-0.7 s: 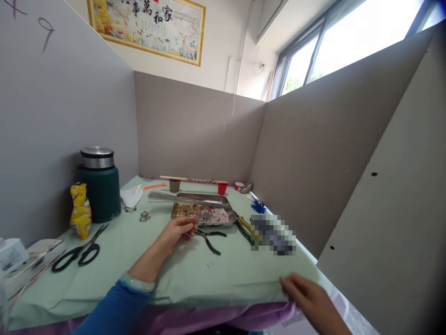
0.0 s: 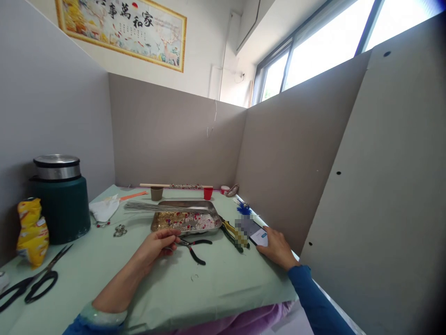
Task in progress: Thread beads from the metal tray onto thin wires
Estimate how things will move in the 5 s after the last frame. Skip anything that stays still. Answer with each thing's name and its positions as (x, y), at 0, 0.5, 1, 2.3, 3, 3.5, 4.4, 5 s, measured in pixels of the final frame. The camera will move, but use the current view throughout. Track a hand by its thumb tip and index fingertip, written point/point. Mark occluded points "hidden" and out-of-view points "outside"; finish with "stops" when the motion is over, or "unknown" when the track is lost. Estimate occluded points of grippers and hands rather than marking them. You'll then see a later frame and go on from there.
thin beaded wire: (180, 237) (180, 236) (180, 236) (176, 228) (177, 217) stops
left hand: (178, 237)/(180, 234) (178, 237)/(180, 233) (179, 237)/(180, 234) (176, 228)/(177, 223) (175, 212)/(178, 216) (177, 214)/(182, 212) (180, 218)/(180, 212) (180, 217)/(181, 218)
right hand: (262, 245)/(263, 228) (265, 242)/(262, 223) (265, 242)/(262, 224) (182, 228)/(178, 232) (184, 219)/(181, 222) (182, 216)/(178, 217) (183, 217)/(179, 217) (183, 218)/(180, 222)

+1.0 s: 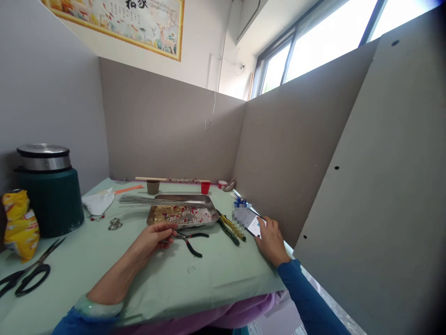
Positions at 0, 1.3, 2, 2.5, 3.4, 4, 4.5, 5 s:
black smartphone: (249, 221) (250, 231) stops
thin beaded wire: (176, 230) (173, 221) (173, 211) (176, 208) (176, 209) (175, 211) (174, 208) (173, 208)
left hand: (175, 230)/(177, 227) (172, 221)/(174, 216) (171, 205)/(175, 209) (174, 207)/(179, 205) (176, 211)/(177, 205) (177, 210)/(178, 212) (169, 208)/(173, 209) (167, 207)/(169, 208)
right hand: (261, 235)/(258, 218) (179, 222)/(175, 225) (181, 213)/(177, 215) (178, 210)/(174, 211) (179, 210)/(176, 211) (179, 212)/(177, 215) (191, 208)/(191, 216) (193, 208)/(192, 218)

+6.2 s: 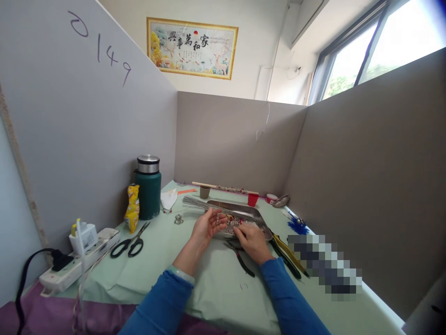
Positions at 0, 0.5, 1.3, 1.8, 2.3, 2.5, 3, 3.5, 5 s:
thin beaded wire: (219, 216) (218, 216) (220, 217) (219, 216) (214, 214) (215, 214) (219, 215) (216, 215) (235, 220)
left hand: (213, 207)/(221, 210) (212, 207)/(221, 210) (217, 211)/(223, 213) (218, 212)/(222, 214) (213, 208)/(221, 213) (214, 209)/(222, 214) (218, 211)/(222, 214) (216, 210)/(223, 214) (232, 227)/(233, 229)
right hand: (236, 227)/(240, 238) (236, 226)/(241, 238) (237, 225)/(241, 238) (234, 226)/(233, 229) (228, 230)/(227, 228) (231, 222)/(232, 224) (229, 228)/(227, 227) (227, 224)/(229, 227) (243, 210)/(241, 210)

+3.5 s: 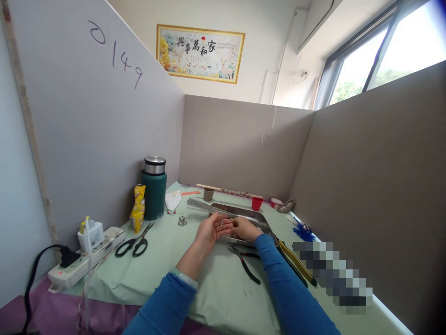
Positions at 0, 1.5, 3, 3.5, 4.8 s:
thin beaded wire: (220, 218) (239, 224) (239, 223) (238, 223) (235, 222)
left hand: (221, 213)/(227, 217) (236, 231)/(238, 233) (236, 227)/(237, 231) (236, 229)/(237, 231) (235, 221)/(237, 228)
right hand: (231, 228)/(233, 231) (248, 214)/(246, 214) (248, 216)/(246, 215) (248, 216)/(245, 216) (241, 217)/(239, 221)

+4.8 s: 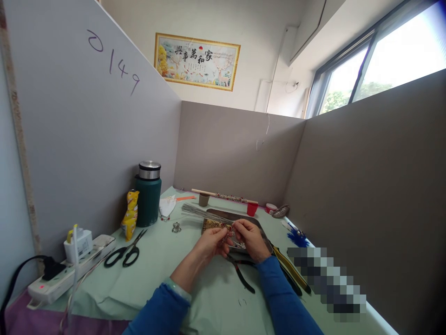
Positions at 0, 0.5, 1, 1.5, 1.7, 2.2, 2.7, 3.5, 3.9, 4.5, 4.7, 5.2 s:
thin beaded wire: (229, 229) (222, 223) (221, 224) (224, 226) (225, 226) (222, 223) (230, 236) (221, 224) (224, 222) stops
left hand: (229, 228)/(232, 235) (223, 224)/(222, 229) (220, 223)/(225, 227) (225, 226)/(225, 233) (225, 229)/(225, 239) (224, 231)/(224, 239) (235, 241)/(237, 250) (223, 222)/(221, 235) (225, 223)/(225, 232) (224, 223)/(228, 227) (227, 224)/(228, 230) (225, 226)/(227, 231)
right hand: (235, 223)/(233, 227) (227, 231)/(224, 229) (227, 230)/(224, 231) (230, 227)/(227, 230) (231, 225)/(229, 231) (227, 217)/(226, 222) (231, 231)/(228, 233) (227, 228)/(222, 231) (232, 226)/(228, 228) (234, 225)/(229, 230) (231, 224)/(227, 226) (233, 226)/(232, 221)

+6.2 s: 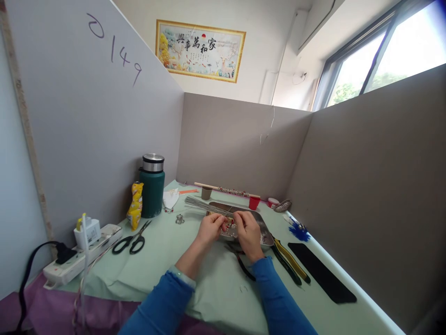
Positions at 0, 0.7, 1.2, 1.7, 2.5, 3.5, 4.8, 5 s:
left hand: (225, 217)/(226, 224) (223, 213)/(225, 218) (229, 216)/(235, 228) (228, 218)/(228, 223) (227, 219)/(227, 224) (233, 226)/(232, 232) (233, 220)/(234, 225) (233, 220)/(232, 227)
right hand: (236, 215)/(232, 217) (234, 217)/(230, 221) (238, 216)/(237, 224) (243, 213)/(239, 216) (234, 228)/(233, 228) (242, 213)/(240, 211) (238, 215)/(235, 217) (237, 216)/(235, 218)

